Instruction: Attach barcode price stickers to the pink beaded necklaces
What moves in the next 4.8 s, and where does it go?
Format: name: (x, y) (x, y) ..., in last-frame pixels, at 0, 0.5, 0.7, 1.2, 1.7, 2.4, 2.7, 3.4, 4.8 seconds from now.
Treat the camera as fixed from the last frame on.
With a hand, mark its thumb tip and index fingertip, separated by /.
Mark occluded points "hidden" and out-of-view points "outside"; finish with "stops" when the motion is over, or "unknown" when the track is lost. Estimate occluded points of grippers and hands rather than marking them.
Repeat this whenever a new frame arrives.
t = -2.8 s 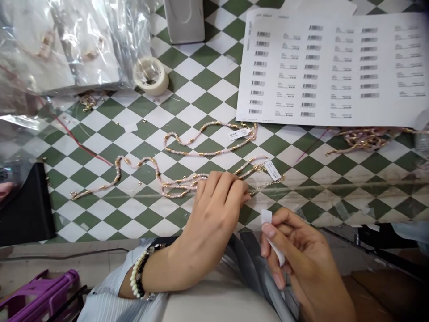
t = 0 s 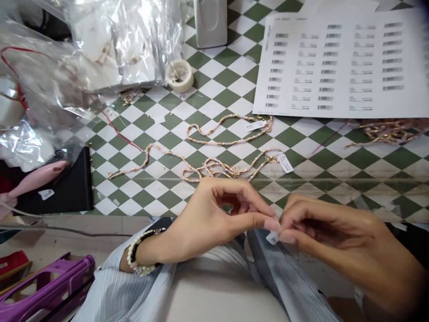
white barcode price sticker: (273, 235) (269, 229) (267, 226) (261, 218) (256, 132) (181, 154) (168, 161) (164, 169) (163, 169)
pink beaded necklace: (184, 160) (172, 153) (163, 149) (166, 152) (158, 147) (161, 147) (155, 151) (148, 157) (149, 158)
left hand: (284, 207)/(270, 213) (231, 169)/(230, 169) (223, 166)/(223, 169) (221, 169)/(220, 176) (202, 169)/(202, 179) (169, 178)/(169, 179) (160, 182)/(156, 182) (151, 189)/(146, 186) (164, 187)/(159, 187)

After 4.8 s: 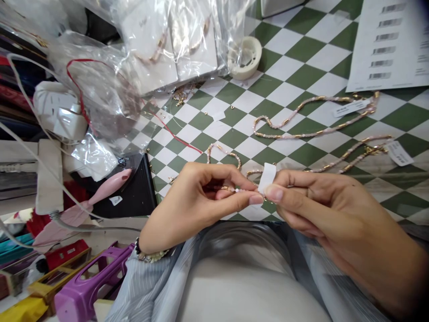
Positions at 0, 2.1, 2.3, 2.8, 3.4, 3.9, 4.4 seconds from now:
white barcode price sticker: (267, 180) (255, 180) (253, 177) (245, 171) (254, 177) (246, 173) (245, 177)
pink beaded necklace: (239, 166) (234, 160) (235, 162) (226, 174) (227, 176) (223, 153) (214, 149)
left hand: (274, 203)/(256, 201) (267, 186)/(254, 191) (261, 182)/(250, 186) (256, 174)/(248, 183) (269, 179)/(252, 182) (246, 159)/(254, 178) (249, 164)/(250, 162)
right hand: (260, 186)/(281, 215) (266, 179)/(263, 146) (260, 178)/(260, 163) (264, 179)/(258, 177) (265, 184)/(256, 191) (252, 187)/(248, 191) (257, 186)/(245, 186)

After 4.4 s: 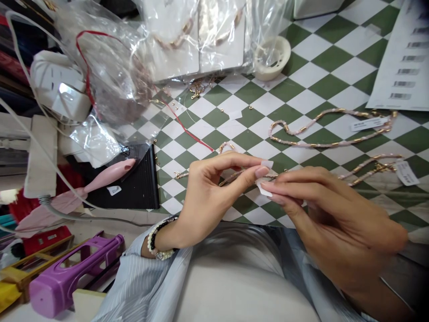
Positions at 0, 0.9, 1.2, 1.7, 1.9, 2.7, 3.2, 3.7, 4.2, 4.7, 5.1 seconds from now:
white barcode price sticker: (264, 182) (270, 177) (270, 176) (275, 180) (275, 180) (275, 179) (276, 179) (276, 178) (278, 179) (277, 181) (273, 183)
pink beaded necklace: (233, 149) (241, 154) (240, 154) (248, 157) (250, 157) (251, 157) (253, 157) (253, 158) (255, 160) stops
left hand: (271, 170)/(272, 167) (276, 177)/(283, 168) (276, 178)/(277, 170) (278, 178)/(288, 169) (275, 177)/(286, 168) (276, 178)/(288, 167) (277, 179)/(290, 169) (276, 176)/(291, 171) (276, 179)/(289, 174) (274, 182)/(285, 177) (271, 182)/(290, 176)
right hand: (273, 192)/(266, 191) (274, 173)/(275, 179) (276, 177)/(277, 183) (279, 174)/(280, 181) (277, 174)/(279, 180) (277, 173)/(277, 181) (280, 173)/(280, 181) (282, 173)/(277, 179) (279, 177)/(280, 182) (284, 181)/(277, 185) (275, 187)/(270, 177)

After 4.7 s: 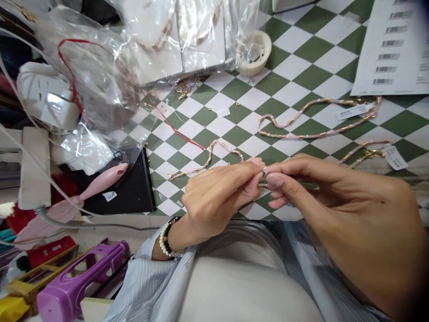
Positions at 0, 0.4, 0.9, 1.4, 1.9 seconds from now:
white barcode price sticker: (264, 174) (259, 176) (255, 173) (255, 169) (256, 165)
pink beaded necklace: (241, 156) (240, 157) (238, 155) (225, 175) (221, 175)
left hand: (261, 175)/(270, 169) (259, 175)/(274, 168) (250, 168)/(259, 161) (255, 164)/(262, 168) (256, 160)/(264, 164)
right hand: (271, 174)/(264, 178) (262, 179)/(256, 170) (266, 179)/(272, 192) (260, 165)/(260, 157) (250, 166)/(257, 160)

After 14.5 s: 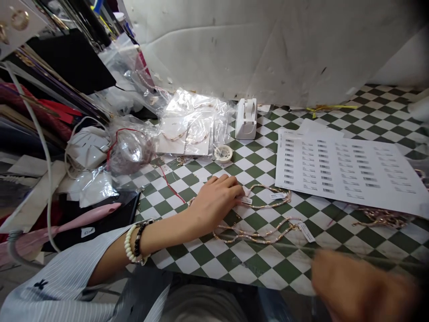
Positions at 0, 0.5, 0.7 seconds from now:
white barcode price sticker: (245, 200) (255, 208) (257, 206)
left hand: (239, 197)/(242, 197) (257, 209)/(255, 212) (258, 205)/(256, 211)

